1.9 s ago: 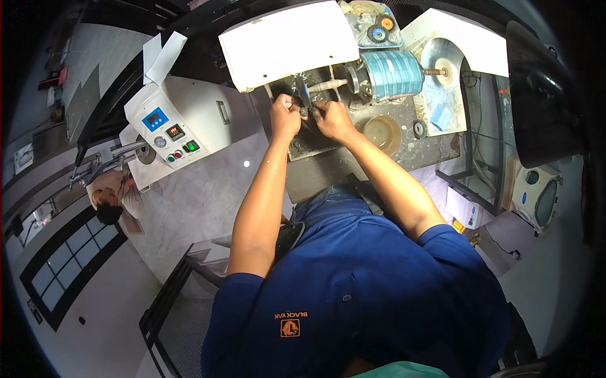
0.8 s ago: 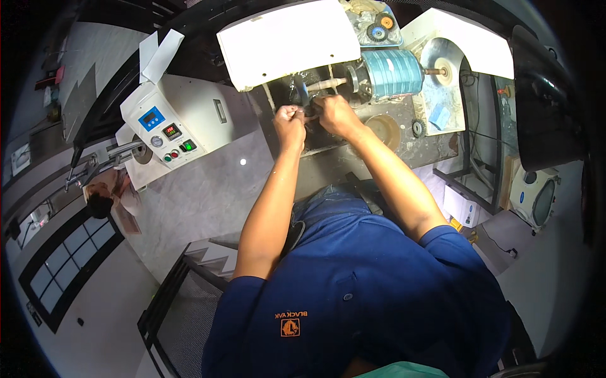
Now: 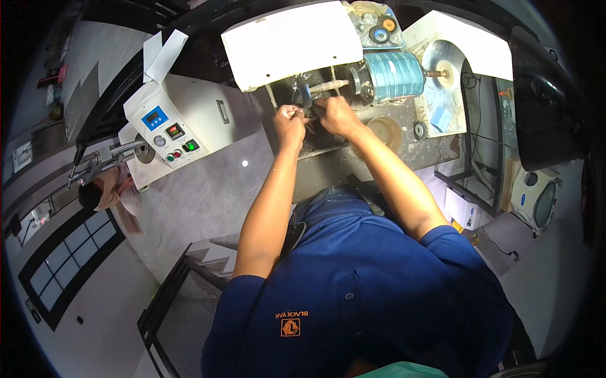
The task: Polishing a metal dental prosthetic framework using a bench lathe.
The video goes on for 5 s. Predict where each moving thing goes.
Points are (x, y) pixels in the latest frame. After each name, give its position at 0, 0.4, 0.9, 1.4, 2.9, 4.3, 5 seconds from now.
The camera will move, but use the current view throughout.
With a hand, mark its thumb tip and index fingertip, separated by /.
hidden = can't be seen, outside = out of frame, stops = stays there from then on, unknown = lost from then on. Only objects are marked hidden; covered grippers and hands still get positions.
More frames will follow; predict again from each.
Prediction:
metal dental prosthetic framework: (307, 112) (292, 120) (297, 119) (307, 111) (309, 116) (306, 112) (303, 109)
left hand: (300, 106)/(299, 106) (290, 117)/(287, 116) (293, 118)/(290, 116) (301, 109)/(300, 107) (308, 119)/(305, 113) (293, 111)/(295, 104) (291, 107)/(294, 100)
right hand: (319, 107)/(317, 104) (317, 138)/(308, 104) (330, 125)/(324, 118) (323, 118)/(319, 107) (320, 122)/(319, 113) (309, 109)/(305, 106) (307, 108)/(305, 106)

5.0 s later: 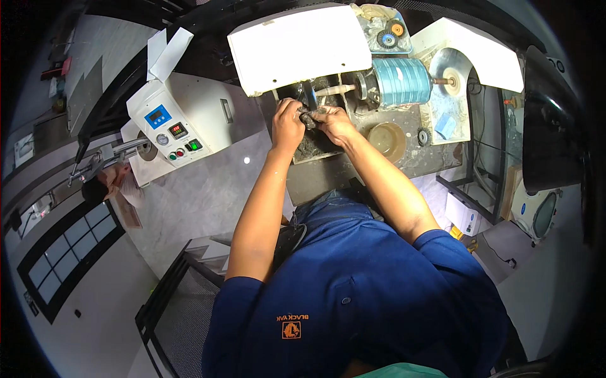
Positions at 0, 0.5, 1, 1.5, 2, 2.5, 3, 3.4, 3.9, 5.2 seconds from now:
metal dental prosthetic framework: (307, 112) (293, 114) (293, 121) (309, 113) stops
left hand: (295, 110)/(299, 103) (286, 119)/(288, 108) (291, 125)/(295, 117) (299, 113)/(300, 106) (296, 111)/(299, 105) (292, 114)/(298, 105) (294, 110)/(299, 102) (295, 110)/(298, 103) (293, 113)/(296, 106) (297, 109)/(299, 103)
right hand: (311, 111)/(309, 109) (306, 121)/(314, 95) (325, 136)/(318, 129) (316, 112)/(311, 109) (313, 113)/(310, 112) (312, 115)/(310, 113) (313, 111)/(311, 109) (313, 111)/(312, 109) (311, 114)/(310, 112) (314, 110)/(312, 106)

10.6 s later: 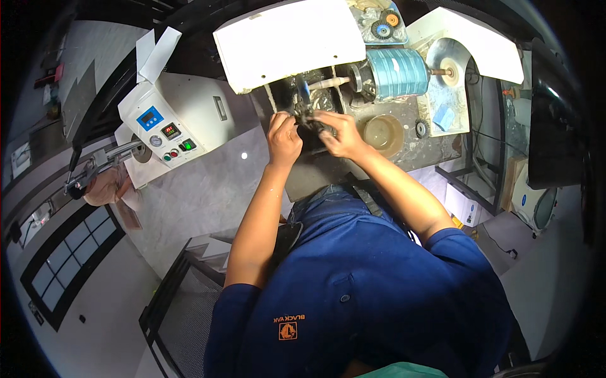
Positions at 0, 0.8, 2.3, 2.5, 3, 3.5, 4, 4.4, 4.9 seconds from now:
metal dental prosthetic framework: (297, 118) (301, 109) stops
left hand: (291, 123)/(295, 115) (292, 107)/(293, 102) (297, 107)/(298, 102) (295, 109)/(296, 104) (293, 109)/(295, 104) stops
right hand: (321, 125)/(315, 116) (309, 109)/(308, 108) (310, 105)/(308, 102) (308, 108)/(306, 105) stops

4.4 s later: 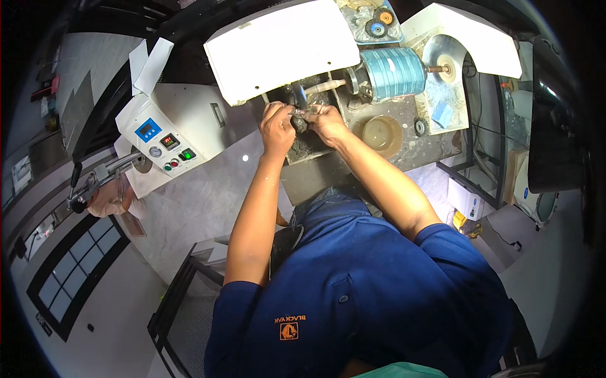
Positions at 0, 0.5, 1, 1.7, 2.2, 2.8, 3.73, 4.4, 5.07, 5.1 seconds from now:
metal dental prosthetic framework: (300, 112) (301, 114) (302, 111) (303, 113) (297, 125) (303, 139) (353, 181) (348, 179) (305, 124) (306, 124)
left hand: (287, 112)/(290, 105) (287, 115)/(292, 108) (291, 110)/(292, 105) (293, 107)/(294, 104) (293, 131)/(293, 125) (301, 145)/(301, 138) (348, 194)/(354, 186) (338, 186)/(345, 176) (305, 132)/(303, 122) (304, 131)/(304, 122)
right hand: (303, 111)/(301, 109) (304, 114)/(302, 111) (307, 109)/(304, 106) (307, 106)/(304, 104) (304, 116)/(312, 90) (311, 149)/(313, 138) (313, 129)/(307, 107) (321, 133)/(318, 129) (317, 126)/(315, 119) (317, 128)/(315, 120)

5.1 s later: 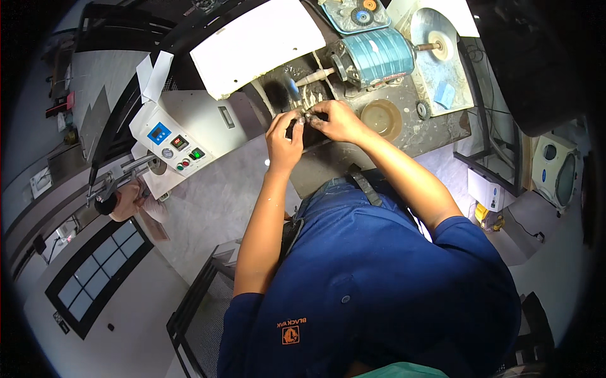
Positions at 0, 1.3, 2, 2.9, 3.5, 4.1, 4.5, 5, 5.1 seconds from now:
left hand: (299, 122)/(298, 113) (297, 105)/(296, 101) (293, 105)/(293, 102) (292, 101)/(291, 100) (290, 106)/(289, 102) (298, 104)/(297, 102) (299, 105)/(297, 103) (295, 101)/(295, 100) (293, 102)/(294, 100)
right hand: (313, 119)/(311, 111) (314, 100)/(311, 96) (311, 106)/(311, 98) (314, 100)/(308, 91) (314, 106)/(308, 99) (320, 99)/(311, 89) (321, 99)/(311, 86) (315, 99)/(310, 93) (314, 99)/(309, 93)

